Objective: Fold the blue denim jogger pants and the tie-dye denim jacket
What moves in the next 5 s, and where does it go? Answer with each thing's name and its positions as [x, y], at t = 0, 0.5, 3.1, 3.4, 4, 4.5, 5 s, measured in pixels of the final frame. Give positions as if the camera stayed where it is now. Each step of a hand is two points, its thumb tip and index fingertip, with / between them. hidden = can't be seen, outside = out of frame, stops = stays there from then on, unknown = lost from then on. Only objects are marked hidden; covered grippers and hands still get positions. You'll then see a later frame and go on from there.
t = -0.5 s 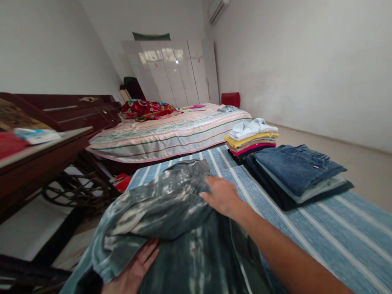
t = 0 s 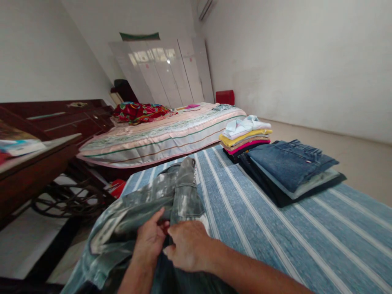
gray-green tie-dye denim jacket: [158, 229] [159, 227] [151, 284] outside [144, 283] [141, 287] [149, 289]
left hand: [165, 209]/[162, 210] [177, 201]/[170, 213] [176, 234]/[172, 236] [159, 234]/[158, 233] [150, 280]/[147, 278] [185, 226]/[189, 216] [171, 226]/[180, 214]
right hand: [165, 250]/[172, 242] [163, 279]/[172, 262] unknown

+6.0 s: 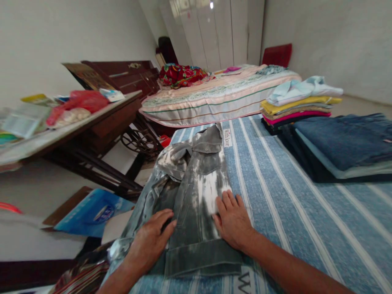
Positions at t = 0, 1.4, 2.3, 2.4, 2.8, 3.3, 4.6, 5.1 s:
gray-green tie-dye denim jacket: [184, 203] [205, 189] [213, 195] [213, 195] [211, 192] [207, 184] [212, 168] [213, 163]
left hand: [174, 222]/[175, 216] [289, 195]/[279, 175] [248, 198]/[247, 186] [250, 200]/[249, 187] [225, 173]/[221, 171] [235, 141]/[232, 144] [245, 147]/[245, 142] [255, 141]/[250, 136]
right hand: [213, 215]/[216, 200] [277, 177]/[275, 176] [291, 193]/[283, 187] [291, 197]/[285, 191] [297, 206]/[290, 203] [294, 206]/[291, 201] [292, 145]/[301, 144] unknown

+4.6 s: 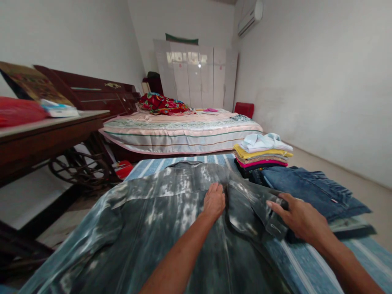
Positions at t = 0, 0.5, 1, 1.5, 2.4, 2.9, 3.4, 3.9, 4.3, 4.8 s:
gray-green tie-dye denim jacket: [181, 225] [183, 214] [184, 211] [186, 213] [185, 221] [185, 233] [182, 244] [182, 265] [180, 266] [181, 271]
left hand: [223, 195]/[223, 188] [233, 187]/[228, 179] [240, 184]/[232, 176] [241, 184]/[233, 176] [239, 179]/[234, 174] [244, 201]/[236, 190] [244, 236]/[234, 217] [252, 278]/[239, 243] outside/[238, 265] [195, 263]/[185, 238]

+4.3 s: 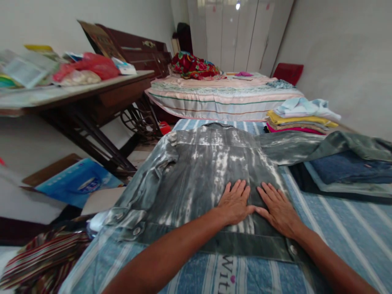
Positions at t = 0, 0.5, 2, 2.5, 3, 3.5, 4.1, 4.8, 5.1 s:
gray-green tie-dye denim jacket: [211, 181] [212, 185] [216, 178] [214, 173] [218, 174] [214, 175] [215, 182] stops
left hand: [257, 207]/[251, 189] [221, 181]/[214, 169] [197, 150]/[191, 145] [199, 139]/[194, 138] [202, 137]/[197, 135] [217, 157]/[212, 150] [223, 191]/[218, 175] [202, 194]/[195, 177] [191, 189]/[187, 176]

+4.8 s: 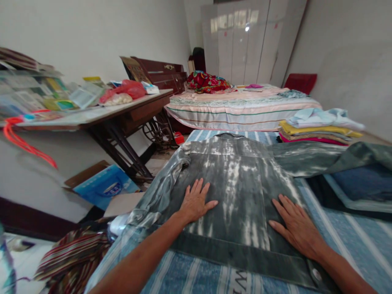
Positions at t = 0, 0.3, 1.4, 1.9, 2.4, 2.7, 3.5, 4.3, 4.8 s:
gray-green tie-dye denim jacket: [224, 192] [227, 190] [232, 176] stops
left hand: [215, 201]/[208, 184] [205, 195]/[201, 183] unknown
right hand: [271, 222]/[273, 202] [270, 219]/[272, 200] [263, 187]/[267, 176] stops

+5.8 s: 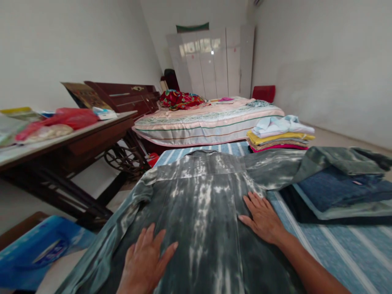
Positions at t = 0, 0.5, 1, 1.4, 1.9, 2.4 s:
gray-green tie-dye denim jacket: [197, 216] [197, 216] [197, 216] [197, 216] [215, 183] [199, 203]
left hand: [171, 245]/[163, 233] [228, 167]/[225, 162] [233, 157]/[228, 155] [274, 158]/[273, 153] [343, 155]/[342, 155] [260, 116]/[257, 119]

